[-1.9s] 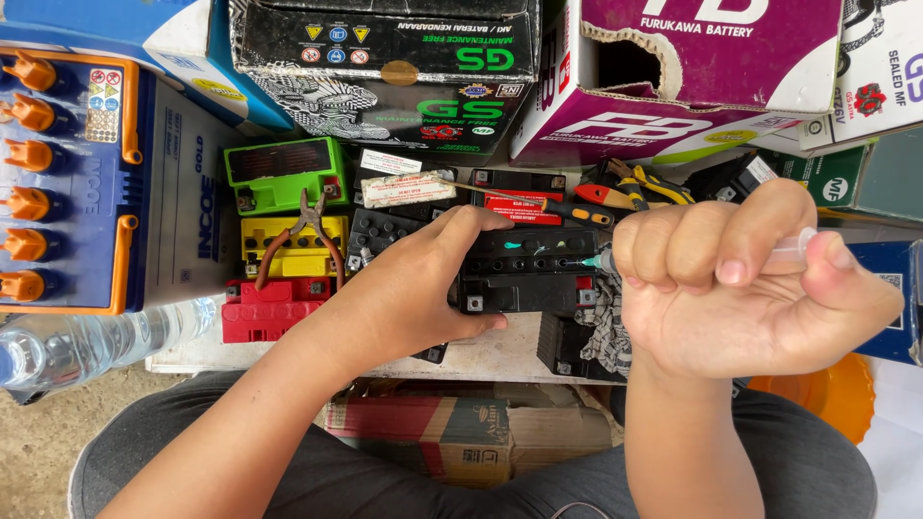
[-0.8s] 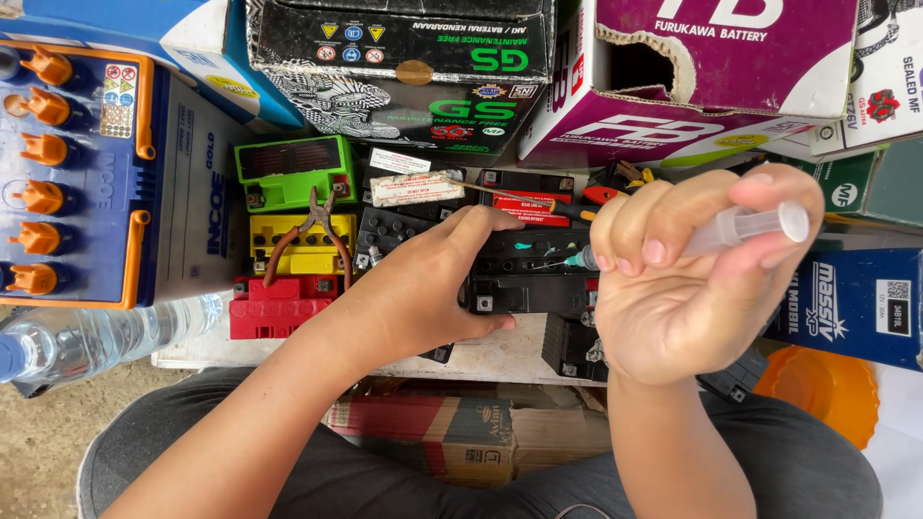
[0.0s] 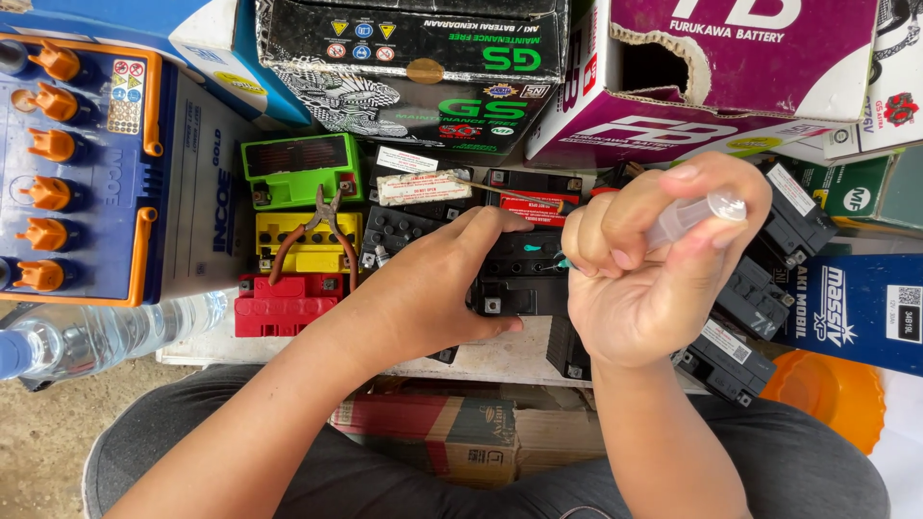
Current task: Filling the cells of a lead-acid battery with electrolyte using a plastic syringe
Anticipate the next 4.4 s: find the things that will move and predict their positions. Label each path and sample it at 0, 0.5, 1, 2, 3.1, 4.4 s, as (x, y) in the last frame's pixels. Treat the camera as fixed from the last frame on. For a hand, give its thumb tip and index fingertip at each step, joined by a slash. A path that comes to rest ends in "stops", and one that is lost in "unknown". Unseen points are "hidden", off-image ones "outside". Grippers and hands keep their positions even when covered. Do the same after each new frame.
clear plastic syringe with green needle hub: (653, 231) (669, 228) (777, 264) (744, 277) (891, 292) outside
left hand: (513, 333)/(525, 234) (513, 333)/(526, 234) (512, 333)/(518, 239) (513, 335)/(514, 242) (519, 333)/(526, 238) outside
right hand: (726, 226)/(676, 197) (767, 222)/(702, 189) outside/(805, 247) (828, 276)/(764, 246) outside outside

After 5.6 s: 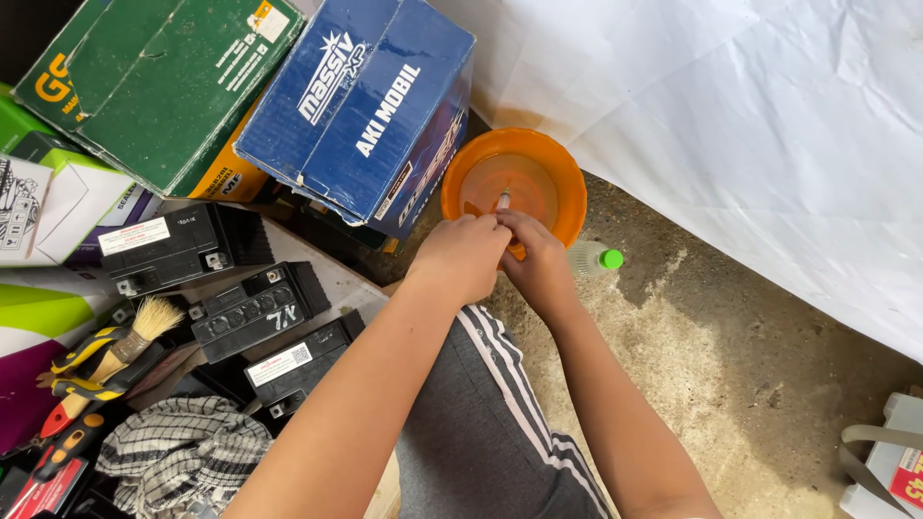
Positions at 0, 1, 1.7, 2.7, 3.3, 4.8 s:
clear plastic syringe with green needle hub: (502, 211) (493, 210) (485, 212) (484, 213) (480, 219) (478, 220)
left hand: (493, 263)/(497, 244) (486, 250)/(488, 245) (474, 250)/(476, 251) (471, 259)/(468, 259) (469, 269)/(458, 263) (468, 267)/(455, 263)
right hand: (493, 240)/(497, 218) (487, 239)/(485, 221) (480, 238)/(478, 225) (481, 237)/(484, 225) (478, 235)/(482, 222) (478, 232)/(481, 216)

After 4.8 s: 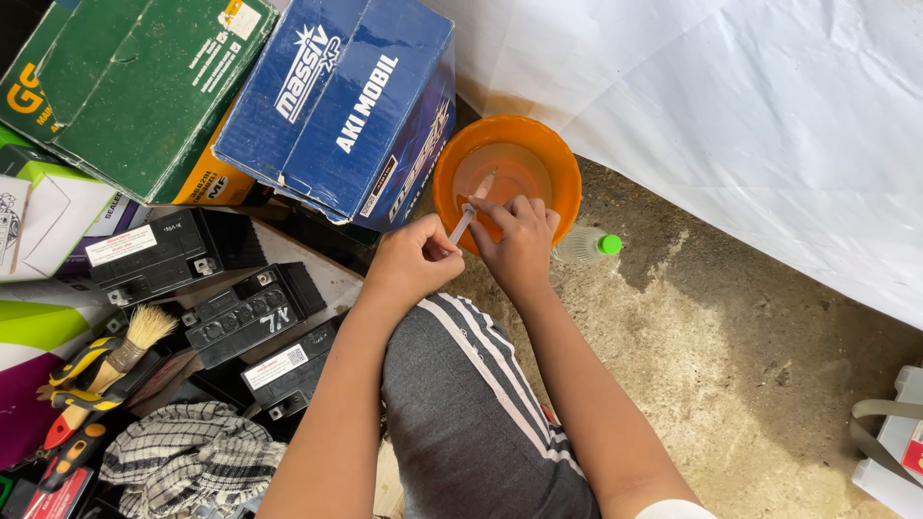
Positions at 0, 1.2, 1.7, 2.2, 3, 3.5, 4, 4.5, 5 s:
clear plastic syringe with green needle hub: (470, 209) (470, 209) (471, 207) (469, 208) (469, 209) (490, 216) (501, 252) (258, 435) outside
left hand: (461, 258)/(449, 254) (460, 258)/(448, 254) (472, 249)/(448, 257) (471, 247)/(446, 258) (471, 246)/(449, 253) (456, 239)/(451, 238) (379, 335)/(350, 300) (219, 481)/(197, 466) outside
right hand: (471, 221)/(474, 204) (471, 221)/(472, 204) (473, 221)/(473, 205) (469, 221)/(472, 205) (470, 220)/(473, 203) (485, 213)/(493, 200) (497, 260)/(497, 235) (264, 467)/(243, 363) outside

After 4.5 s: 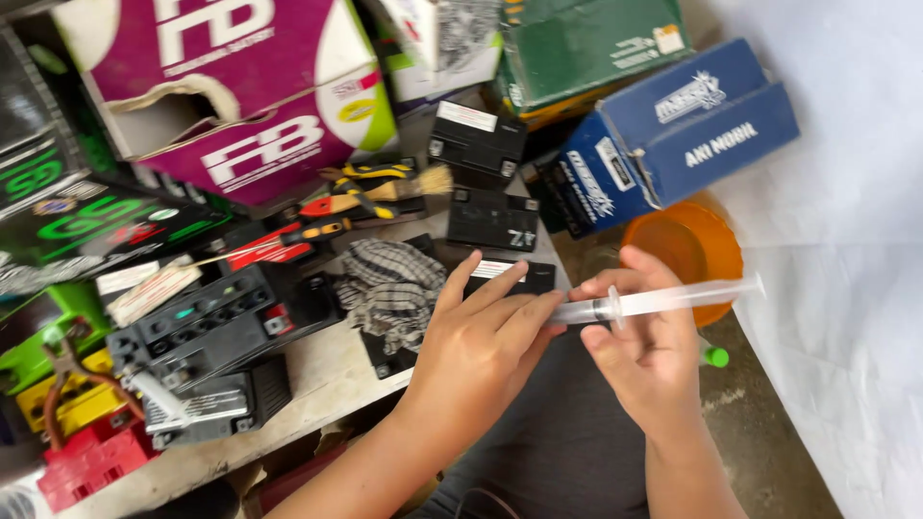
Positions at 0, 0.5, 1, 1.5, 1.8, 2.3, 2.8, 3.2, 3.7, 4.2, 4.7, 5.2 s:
clear plastic syringe with green needle hub: (620, 306) (394, 324) (303, 206) (292, 202) (282, 211) (197, 259) (202, 276) (309, 264) (263, 273) (307, 265) (292, 264) (348, 255)
left hand: (550, 319)/(559, 298) (373, 399)/(376, 365) (200, 421)/(84, 322) (233, 387)/(146, 296) (232, 385)/(141, 297) (234, 386)/(143, 298) (236, 385)/(154, 298) stops
right hand: (592, 330)/(625, 254) (391, 350)/(449, 193) (273, 196)/(299, 161) (262, 196)/(294, 168) (301, 199)/(260, 124) (257, 248)/(100, 238) (231, 264)/(163, 257) (281, 264)/(299, 266) (248, 274)/(272, 233) (281, 264)/(297, 264) (265, 259)/(298, 252) (328, 266)/(322, 223)

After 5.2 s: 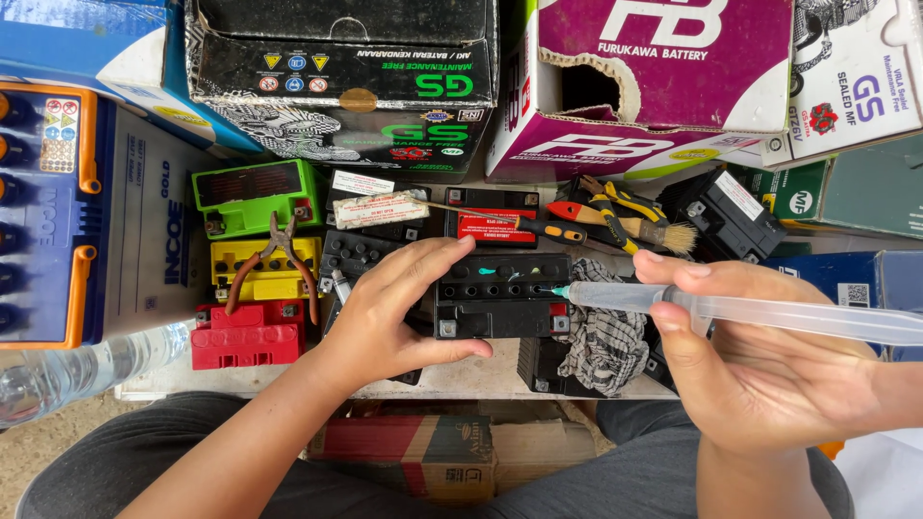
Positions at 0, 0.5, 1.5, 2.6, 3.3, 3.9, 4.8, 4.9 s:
clear plastic syringe with green needle hub: (711, 307) (707, 297) (711, 323) (695, 327) (696, 328) (694, 329) (689, 324) (687, 324)
right hand: (669, 303)/(691, 262) (667, 283)/(903, 293) (687, 305)/(756, 287) (641, 366)/(625, 369) (644, 367)/(630, 378) (642, 355)/(630, 343) (651, 331)/(657, 288) (648, 309)/(701, 268)

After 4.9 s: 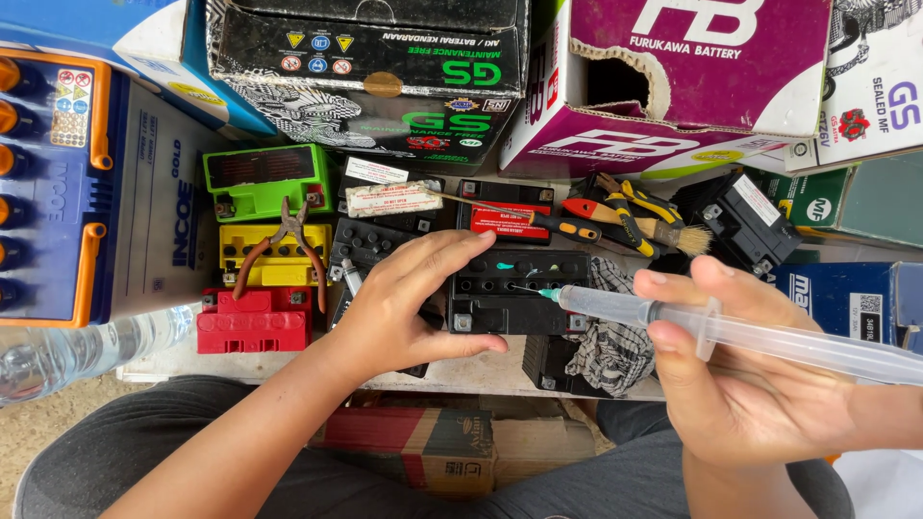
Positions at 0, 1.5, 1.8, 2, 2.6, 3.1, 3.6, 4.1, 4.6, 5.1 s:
clear plastic syringe with green needle hub: (710, 327) (706, 332) (705, 332) (705, 331) (705, 332) (703, 332) (704, 325) (742, 315) (698, 314) (692, 312)
right hand: (669, 311)/(727, 271) (666, 341)/(703, 270) (665, 342)/(697, 268) (666, 340)/(696, 270) (663, 351)/(686, 272) (668, 341)/(702, 265) (650, 327)/(859, 245) (732, 325)/(859, 256) (671, 317)/(790, 247) (660, 314)/(701, 263)

